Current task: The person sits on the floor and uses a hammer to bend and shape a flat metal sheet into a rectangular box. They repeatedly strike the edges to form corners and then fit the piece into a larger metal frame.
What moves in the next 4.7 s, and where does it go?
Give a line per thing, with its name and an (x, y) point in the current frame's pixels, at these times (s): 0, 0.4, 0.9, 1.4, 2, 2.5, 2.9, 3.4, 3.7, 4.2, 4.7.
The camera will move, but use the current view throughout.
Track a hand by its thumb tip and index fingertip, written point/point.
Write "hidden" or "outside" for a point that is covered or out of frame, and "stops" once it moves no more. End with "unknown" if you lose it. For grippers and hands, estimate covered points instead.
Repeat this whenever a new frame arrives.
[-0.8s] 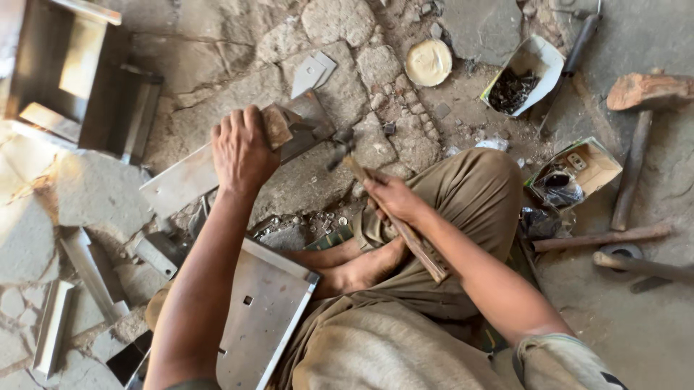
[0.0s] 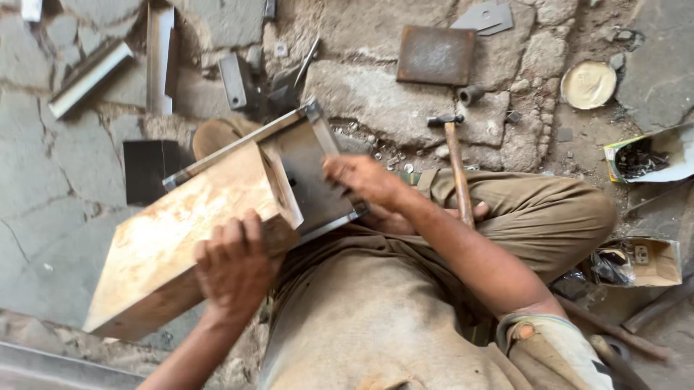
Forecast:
small wooden-handled hammer: (458, 168) (458, 168) (458, 168) (458, 168) (458, 168) (458, 168) (458, 168) (458, 168) (458, 168) (465, 173) (601, 64)
rusty sheet-metal box: (190, 241) (205, 193) (181, 222) (252, 194) (281, 149) (290, 163) (304, 194) (272, 200) (270, 208) (173, 183) (423, 10)
larger metal frame panel with square hole: (298, 173) (297, 146) (282, 160) (300, 125) (187, 211) (208, 127) (206, 144) (183, 127) (181, 130) (240, 159) (240, 159)
left hand: (280, 234)/(256, 207) (286, 228)/(283, 200) (90, 238)/(114, 234) (176, 217)/(195, 207) (186, 184)/(212, 182) (184, 186)/(221, 183) (194, 219)/(215, 218) (195, 221)/(213, 210) (193, 226)/(203, 214) (237, 183)/(242, 171) (419, 104)/(418, 91)
right hand: (333, 161)/(327, 169) (340, 139)/(353, 127) (339, 136)/(347, 133) (328, 150)/(331, 138) (350, 119)/(361, 121) (355, 132)/(356, 123) (374, 172)/(379, 128) (346, 174)/(363, 133) (354, 179)/(367, 144) (421, 143)/(449, 109) (569, 94)/(607, 42)

